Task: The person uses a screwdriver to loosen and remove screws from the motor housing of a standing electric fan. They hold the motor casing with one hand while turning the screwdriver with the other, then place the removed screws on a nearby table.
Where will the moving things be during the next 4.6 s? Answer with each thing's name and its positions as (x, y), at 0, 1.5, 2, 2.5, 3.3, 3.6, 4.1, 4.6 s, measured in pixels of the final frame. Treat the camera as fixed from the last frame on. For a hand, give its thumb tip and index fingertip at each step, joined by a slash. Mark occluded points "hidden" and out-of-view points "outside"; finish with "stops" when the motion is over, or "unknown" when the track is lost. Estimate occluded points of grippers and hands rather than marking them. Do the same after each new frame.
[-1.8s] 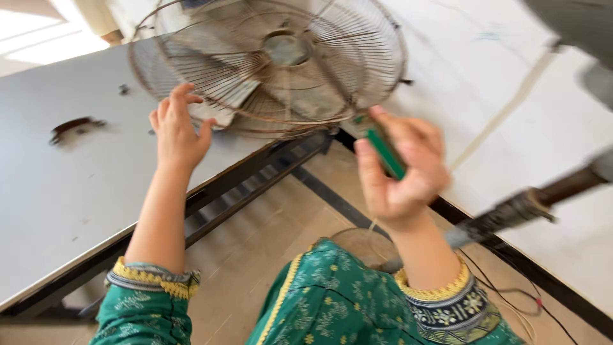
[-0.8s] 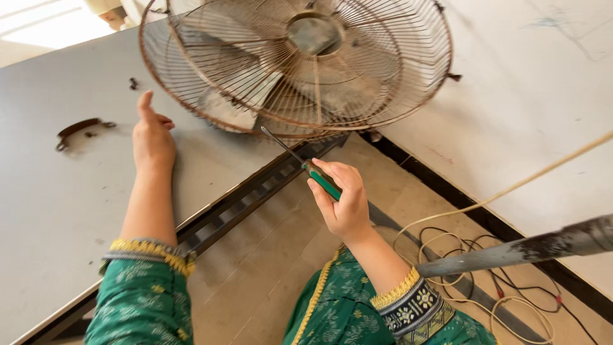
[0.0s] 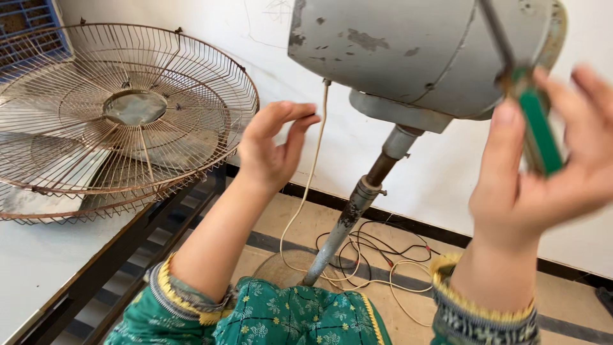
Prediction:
green-handled screwdriver: (522, 86) (509, 16) (505, 13) (505, 21) stops
left hand: (304, 117)/(284, 102) (405, 97)/(403, 82) (403, 99)/(410, 85) (410, 101)/(420, 90) (426, 103)/(413, 77) (411, 98)/(426, 88) (413, 96)/(420, 94) (415, 99)/(419, 88)
right hand: (494, 121)/(575, 114) (492, 16)/outside (491, 15)/outside (484, 10)/(520, 4) (489, 16)/(523, 6) (488, 18)/(517, 11) (489, 20)/(520, 9) (490, 19)/outside

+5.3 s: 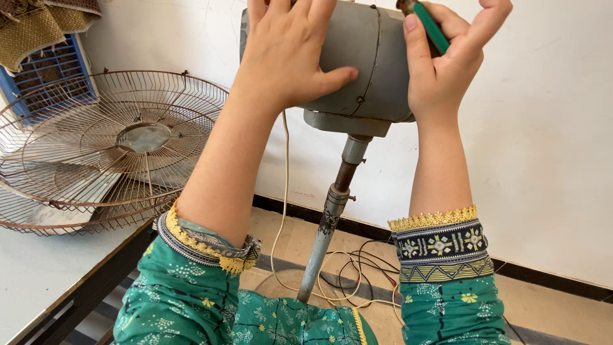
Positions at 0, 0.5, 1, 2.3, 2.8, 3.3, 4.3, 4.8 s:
green-handled screwdriver: (416, 13) (479, 94) (400, 185) (400, 183) (396, 182) (407, 174) (401, 174) (391, 176)
small dark screw: (360, 99) (360, 99) (360, 99) (360, 99) (376, 103) (374, 100) stops
left hand: (351, 70)/outside (347, 104)/outside (347, 104)/outside (348, 102)/(346, 13) (348, 102)/(347, 15) (346, 100)/(348, 8) (347, 101)/(349, 8) unknown
right hand: (415, 22)/outside (472, 122)/(549, 111) (395, 198)/(451, 209) (397, 192)/(442, 208) (387, 194)/(437, 201) (390, 188)/(437, 174) (405, 185)/(418, 187) (379, 189)/(420, 184)

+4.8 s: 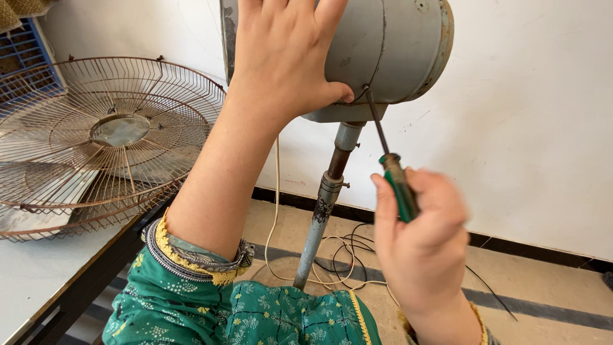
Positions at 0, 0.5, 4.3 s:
green-handled screwdriver: (392, 165) (385, 162) (409, 156)
right hand: (379, 179)/(423, 171) (367, 174)/(398, 155) (413, 157)/(463, 163)

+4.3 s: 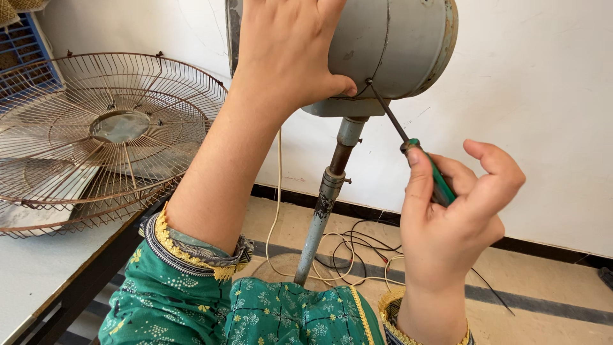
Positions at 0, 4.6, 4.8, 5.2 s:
green-handled screwdriver: (413, 149) (401, 146) stops
right hand: (417, 150)/(467, 155) (390, 164)/(462, 157) (401, 162)/(458, 158) (391, 165)/(450, 163)

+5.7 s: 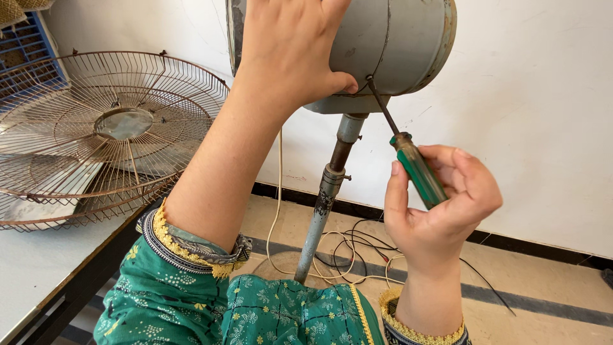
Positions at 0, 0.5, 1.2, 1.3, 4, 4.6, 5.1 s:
green-handled screwdriver: (402, 144) (408, 142) (414, 140) (410, 143) (411, 150) (409, 152) (411, 158)
right hand: (405, 165)/(461, 151) (403, 154)/(468, 153) (412, 154)/(484, 146) (406, 154)/(472, 154) (405, 156)/(453, 165) (424, 153)/(447, 148) (404, 167)/(483, 174)

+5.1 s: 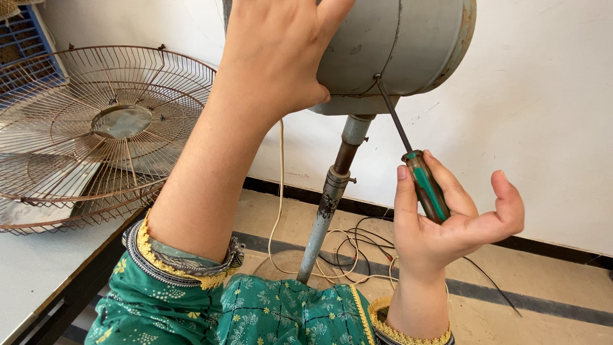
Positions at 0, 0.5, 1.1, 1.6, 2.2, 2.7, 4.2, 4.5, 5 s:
green-handled screwdriver: (414, 160) (410, 158) (403, 154) (421, 151) (410, 160) (397, 161) (411, 159) (407, 162) (401, 161)
right hand: (407, 169)/(491, 179) (402, 165)/(481, 182) (394, 161)/(454, 159) (431, 154)/(497, 149) (401, 164)/(464, 177) (385, 163)/(426, 174) (401, 161)/(469, 181) (394, 163)/(456, 183) (389, 165)/(440, 184)

